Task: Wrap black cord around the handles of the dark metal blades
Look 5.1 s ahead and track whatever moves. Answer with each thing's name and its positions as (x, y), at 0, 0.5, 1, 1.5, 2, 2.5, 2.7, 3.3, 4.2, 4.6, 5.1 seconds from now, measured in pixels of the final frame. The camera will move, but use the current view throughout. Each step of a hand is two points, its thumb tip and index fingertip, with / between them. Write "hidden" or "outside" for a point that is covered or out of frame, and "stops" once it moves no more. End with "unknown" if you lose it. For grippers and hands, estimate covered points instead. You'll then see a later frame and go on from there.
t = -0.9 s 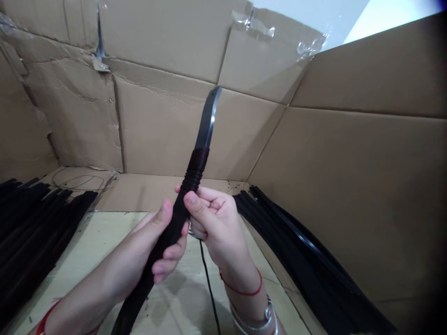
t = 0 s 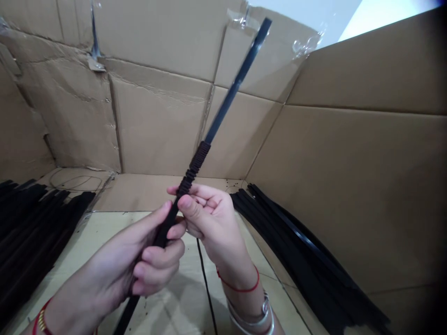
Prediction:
curved dark metal blade: (186, 184) (183, 177) (182, 187) (184, 180) (181, 183) (183, 175) (179, 177) (183, 175) (179, 184) (182, 190) (172, 192)
black cord: (204, 274) (199, 277) (204, 273) (195, 273) (203, 271) (199, 271) (202, 272) (203, 276) (204, 278) (208, 282) (204, 292)
left hand: (178, 201)/(177, 235) (186, 205)/(176, 219) (182, 201)/(179, 225) (185, 207)/(171, 210) (181, 199)/(180, 229) (181, 202)/(175, 218) (180, 199)/(174, 220) (176, 197)/(174, 218) (162, 189)/(171, 225) (163, 190)/(161, 242) (158, 193)/(155, 239)
right hand: (172, 194)/(166, 189) (175, 188)/(173, 193) (173, 190)/(170, 194) (173, 188)/(167, 189) (175, 186)/(171, 196) (170, 191)/(167, 189) (174, 188)/(169, 191) (171, 188)/(174, 207) (164, 201)/(163, 212) (166, 202)/(168, 218) (157, 206)/(157, 232)

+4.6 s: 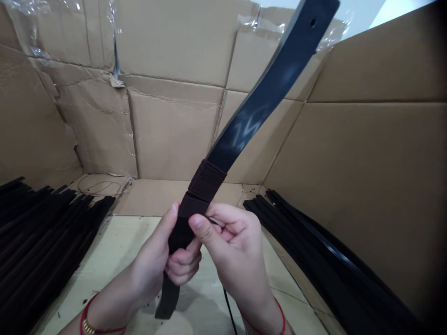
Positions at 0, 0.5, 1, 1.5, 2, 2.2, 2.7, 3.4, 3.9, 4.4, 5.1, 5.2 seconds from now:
curved dark metal blade: (197, 199) (187, 202) (188, 203) (191, 200) (199, 196) (201, 189) (206, 186) (211, 186) (207, 198) (216, 187) (205, 184) (203, 195)
black cord: (228, 303) (223, 315) (213, 320) (218, 310) (213, 282) (224, 300) (215, 281) (217, 285) (228, 295) (218, 289) (211, 286) (216, 292)
left hand: (178, 199)/(176, 252) (173, 203)/(171, 249) (172, 199)/(172, 263) (179, 201)/(178, 257) (186, 205)/(194, 247) (187, 204)/(188, 236) (193, 215)/(189, 233) (200, 220)/(190, 236) (196, 220)/(193, 250) (187, 208)/(179, 235) (189, 209)/(185, 231) (189, 209)/(188, 248)
right hand: (181, 211)/(184, 228) (173, 217)/(173, 243) (173, 217)/(168, 231) (181, 206)/(184, 240) (186, 204)/(176, 199) (187, 197)/(184, 206) (202, 192)/(188, 190) (209, 190)/(196, 191) (205, 198)/(186, 194) (205, 195)/(195, 195) (187, 199)/(179, 196) (184, 204)/(176, 204)

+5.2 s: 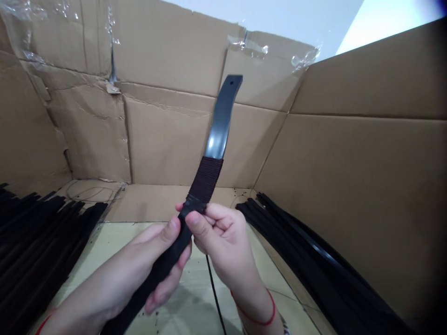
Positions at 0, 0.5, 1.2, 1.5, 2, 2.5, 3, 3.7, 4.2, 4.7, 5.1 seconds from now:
curved dark metal blade: (198, 197) (204, 191) (200, 188) (192, 189) (204, 191) (198, 195) (198, 186) (202, 186) (196, 195) (210, 191) (203, 190)
black cord: (213, 286) (215, 281) (214, 282) (209, 285) (220, 295) (216, 288) (217, 292) (210, 287) (217, 291) (217, 284) (217, 286)
left hand: (186, 211)/(185, 249) (181, 208)/(174, 237) (187, 210)/(181, 231) (193, 216)/(184, 232) (187, 208)/(184, 237) (185, 209)/(189, 245) (188, 215)/(180, 235) (184, 208)/(184, 227) (188, 214)/(190, 246) (183, 209)/(182, 236) (187, 211)/(188, 242)
right hand: (182, 206)/(173, 207) (192, 201)/(184, 204) (183, 202)/(180, 205) (186, 202)/(177, 212) (184, 203)/(180, 211) (180, 208)/(177, 214) (185, 202)/(181, 199) (181, 209)/(175, 206) (180, 203)/(179, 218) (186, 209)/(184, 204) (184, 209)/(174, 205)

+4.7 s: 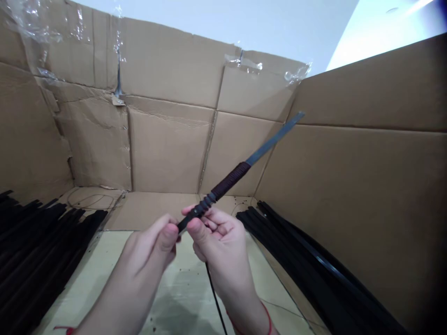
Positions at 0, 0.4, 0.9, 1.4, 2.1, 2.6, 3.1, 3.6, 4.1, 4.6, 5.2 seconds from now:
curved dark metal blade: (208, 200) (201, 198) (192, 191) (193, 204) (196, 198) (187, 203) (188, 204) (194, 215) (188, 213) (183, 213) (191, 214)
black cord: (214, 292) (213, 295) (217, 303) (212, 298) (224, 317) (229, 320) (224, 303) (239, 314) (224, 293) (215, 294) (209, 295)
left hand: (182, 217)/(181, 244) (186, 219)/(187, 251) (187, 215)/(190, 239) (183, 219)/(186, 252) (175, 210)/(182, 260) (177, 209)/(184, 245) (180, 220)/(181, 250) (183, 220)/(181, 275) (181, 211)/(178, 261) (171, 210)/(167, 269) (178, 214)/(181, 261)
right hand: (185, 217)/(183, 212) (183, 217)/(174, 213) (184, 209)/(179, 210) (179, 216)/(172, 213) (173, 221)/(173, 228) (165, 226)/(168, 226) (174, 225)/(184, 231) (185, 224)/(202, 231) (176, 231)/(188, 221) (174, 235)/(174, 223) (184, 220)/(172, 210)

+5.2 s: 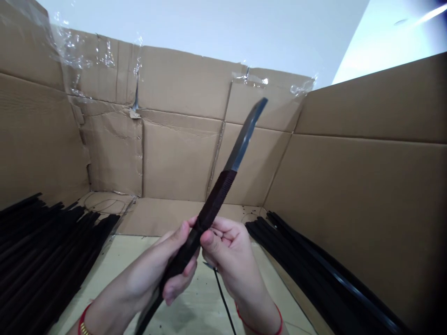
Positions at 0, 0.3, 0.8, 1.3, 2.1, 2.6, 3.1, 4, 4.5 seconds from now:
curved dark metal blade: (203, 221) (202, 214) (216, 208) (217, 206) (213, 207) (220, 208) (218, 205) (219, 206) (214, 208)
left hand: (191, 220)/(194, 266) (186, 212)/(194, 255) (198, 221)/(200, 252) (203, 228)/(195, 252) (206, 226)/(205, 253) (202, 234)/(192, 236) (200, 225)/(196, 253) (202, 225)/(198, 239) (198, 220)/(204, 253)
right hand: (199, 224)/(185, 216) (201, 221)/(192, 230) (205, 216)/(196, 207) (209, 211)/(198, 207) (208, 210)/(193, 215) (206, 213)/(191, 211) (208, 214)/(197, 216) (209, 212)/(197, 213) (199, 217)/(191, 219)

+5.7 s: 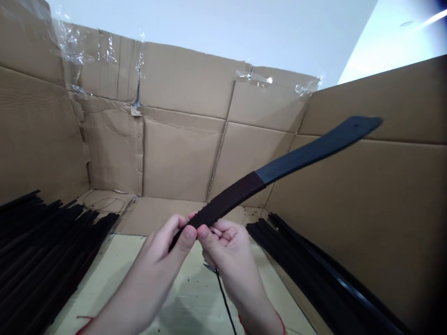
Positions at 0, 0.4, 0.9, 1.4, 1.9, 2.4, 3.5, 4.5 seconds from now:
curved dark metal blade: (213, 210) (215, 210) (205, 205) (207, 209) (209, 207) (200, 209) (209, 216) (217, 209)
black cord: (224, 298) (233, 301) (228, 301) (221, 294) (233, 302) (237, 314) (239, 306) (241, 302)
left hand: (197, 219)/(194, 235) (203, 227)/(203, 260) (198, 218)/(197, 248) (192, 213)/(193, 245) (195, 220)/(204, 255) (194, 226)/(190, 264) (196, 221)/(198, 265) (203, 224)/(195, 251)
right hand: (195, 225)/(189, 221) (198, 221)/(193, 223) (196, 216)/(193, 221) (194, 222)/(188, 227) (200, 219)/(196, 228) (196, 225)/(201, 235) (206, 219)/(194, 218) (208, 216)/(198, 209)

